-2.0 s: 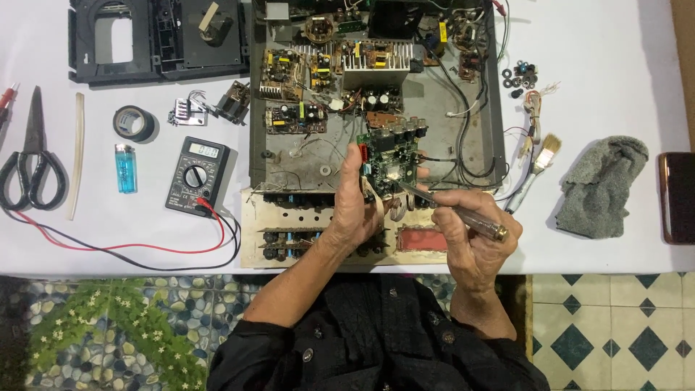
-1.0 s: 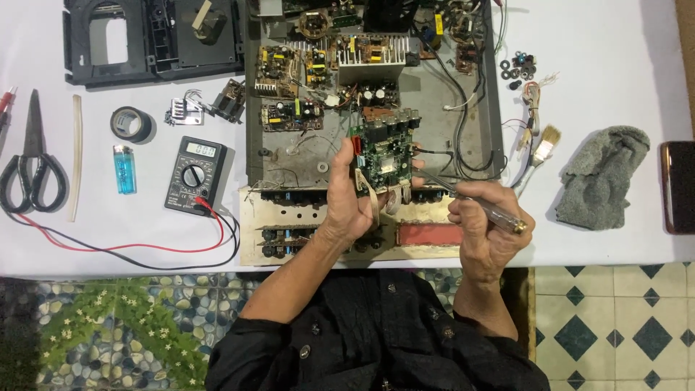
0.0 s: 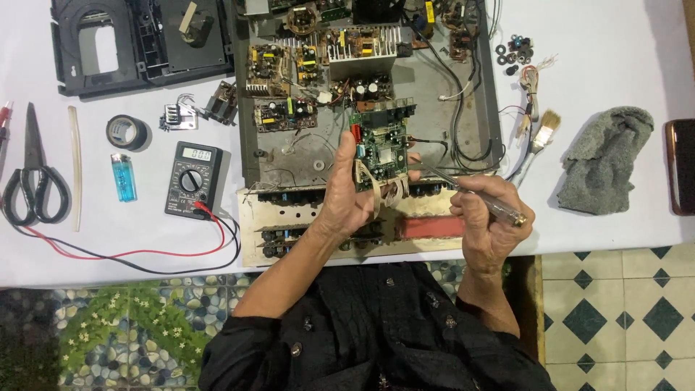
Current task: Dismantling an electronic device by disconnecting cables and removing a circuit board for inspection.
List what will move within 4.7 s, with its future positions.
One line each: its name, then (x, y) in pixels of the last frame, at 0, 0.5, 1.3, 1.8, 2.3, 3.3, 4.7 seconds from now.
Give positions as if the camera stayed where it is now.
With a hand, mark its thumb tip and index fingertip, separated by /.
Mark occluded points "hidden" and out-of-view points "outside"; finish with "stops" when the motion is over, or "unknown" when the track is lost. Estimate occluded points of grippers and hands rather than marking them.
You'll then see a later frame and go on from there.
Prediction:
clear-handled tester screwdriver: (471, 193) (457, 192) (453, 211) (452, 216) (439, 208) (427, 199) (445, 201)
left hand: (353, 134)/(392, 139) (352, 125)/(372, 135) (346, 131)/(388, 139) (342, 130)/(408, 146) (345, 129)/(398, 140) (343, 135)/(397, 143) (341, 149)/(400, 148)
right hand: (465, 191)/(462, 182) (444, 190)/(445, 181) (440, 202)/(441, 200) (441, 204)/(440, 207) (428, 208)/(429, 200) (421, 199)/(423, 194) (432, 197)/(435, 191)

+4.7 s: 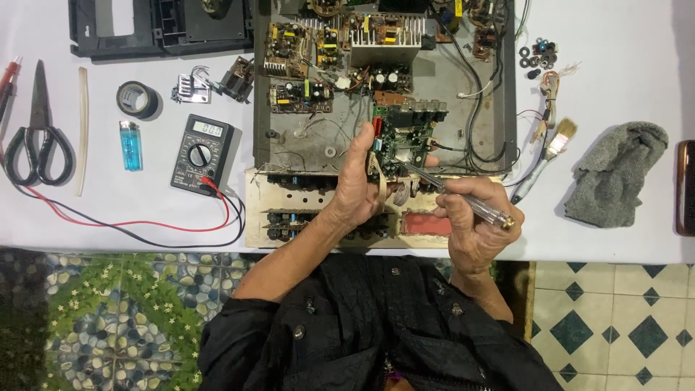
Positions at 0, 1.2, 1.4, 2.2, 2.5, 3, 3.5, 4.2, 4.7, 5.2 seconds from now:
left hand: (360, 133)/(418, 140) (367, 122)/(424, 141) (364, 123)/(424, 143) (372, 138)/(426, 139) (367, 132)/(412, 132) (371, 121)/(387, 130) (359, 133)/(394, 139) (372, 126)/(410, 135) stops
right hand: (448, 191)/(451, 185) (453, 188)/(455, 187) (455, 186)/(458, 186) (442, 189)/(446, 186) (440, 192)/(444, 186) (447, 190)/(450, 184) (476, 205)/(466, 177) (470, 201)/(466, 184) (474, 198)/(475, 184) (474, 200)/(474, 185)

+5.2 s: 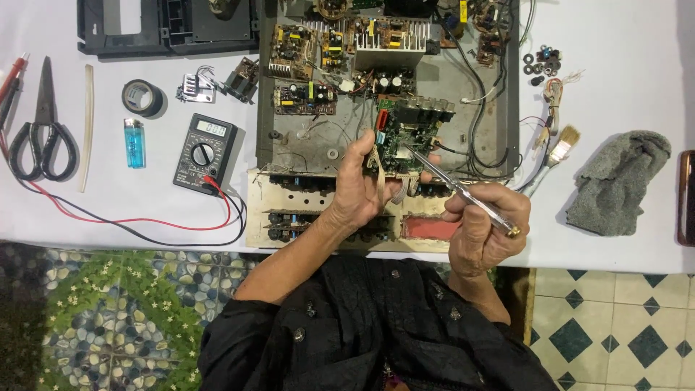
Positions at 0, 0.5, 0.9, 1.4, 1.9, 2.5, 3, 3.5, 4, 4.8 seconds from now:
clear-handled tester screwdriver: (462, 190) (454, 196) (439, 196) (446, 210) (447, 210) (444, 208) (461, 206) (466, 202) (468, 201) (480, 178)
left hand: (376, 131)/(413, 141) (378, 139)/(414, 143) (378, 130)/(411, 134) (379, 131)/(407, 136) (377, 134)/(418, 141) (374, 134)/(410, 140) (377, 133)/(415, 141) (377, 135)/(410, 138) (376, 134)/(408, 136) (377, 138)/(389, 140)
right hand: (477, 205)/(477, 190) (457, 208)/(463, 194) (436, 206)/(442, 198) (443, 215)/(448, 210) (448, 218)/(453, 209) (448, 214)/(453, 206) (464, 213)/(468, 204) (464, 209)/(469, 200) (469, 207)/(472, 198) (487, 175)/(482, 172)

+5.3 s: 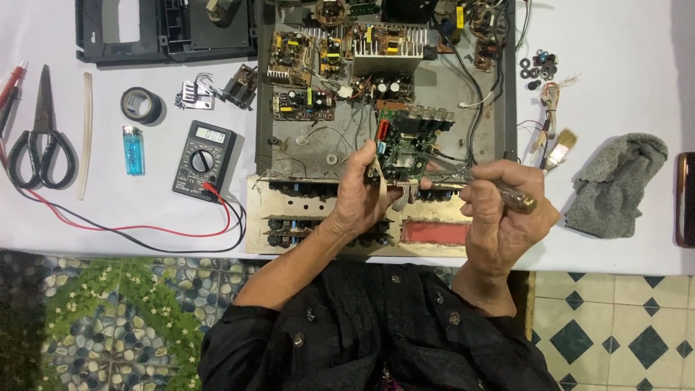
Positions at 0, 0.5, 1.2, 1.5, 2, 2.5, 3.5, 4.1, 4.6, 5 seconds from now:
green circuit board: (409, 142) (409, 143) (411, 142) (411, 141) (410, 129) (387, 96) (397, 106) (398, 109) stops
clear-handled tester screwdriver: (476, 179) (459, 183) (462, 180) (466, 185) (459, 175) (435, 157) (448, 164) stops
left hand: (372, 141)/(400, 142) (379, 147)/(393, 143) (386, 142)/(396, 136) (384, 150)/(392, 144) (369, 131)/(406, 133) (348, 97)/(400, 96) (365, 102)/(403, 103) (359, 107)/(399, 104) (362, 120)/(398, 117) (359, 119)/(396, 118)
right hand: (479, 177)/(476, 172) (460, 180)/(459, 174) (467, 178)/(464, 171) (469, 183)/(467, 177) (462, 171)/(462, 164) (422, 167)/(430, 152) (443, 167)/(445, 155) (442, 161)/(447, 151) stops

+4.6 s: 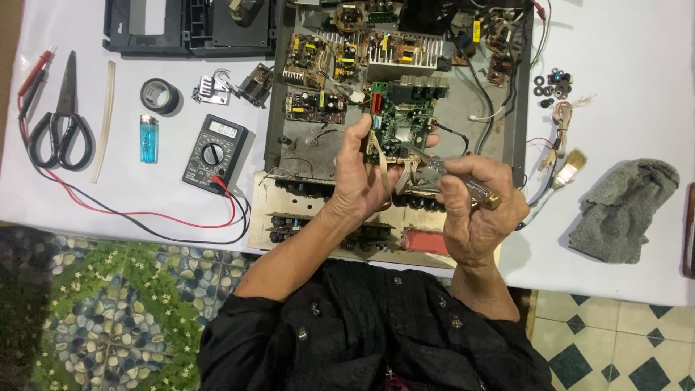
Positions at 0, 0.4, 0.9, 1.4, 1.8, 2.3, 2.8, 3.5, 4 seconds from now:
clear-handled tester screwdriver: (448, 172) (446, 174) (444, 178) (446, 180) (442, 178) (444, 182) (447, 183) (440, 199) (450, 192)
right hand: (443, 173)/(451, 163) (441, 173)/(447, 164) (439, 177)/(446, 168) (438, 180)/(445, 170) (442, 177)/(445, 171) (446, 182)/(448, 174) (447, 185)/(450, 176) (434, 204)/(441, 193) (452, 200)/(457, 190)

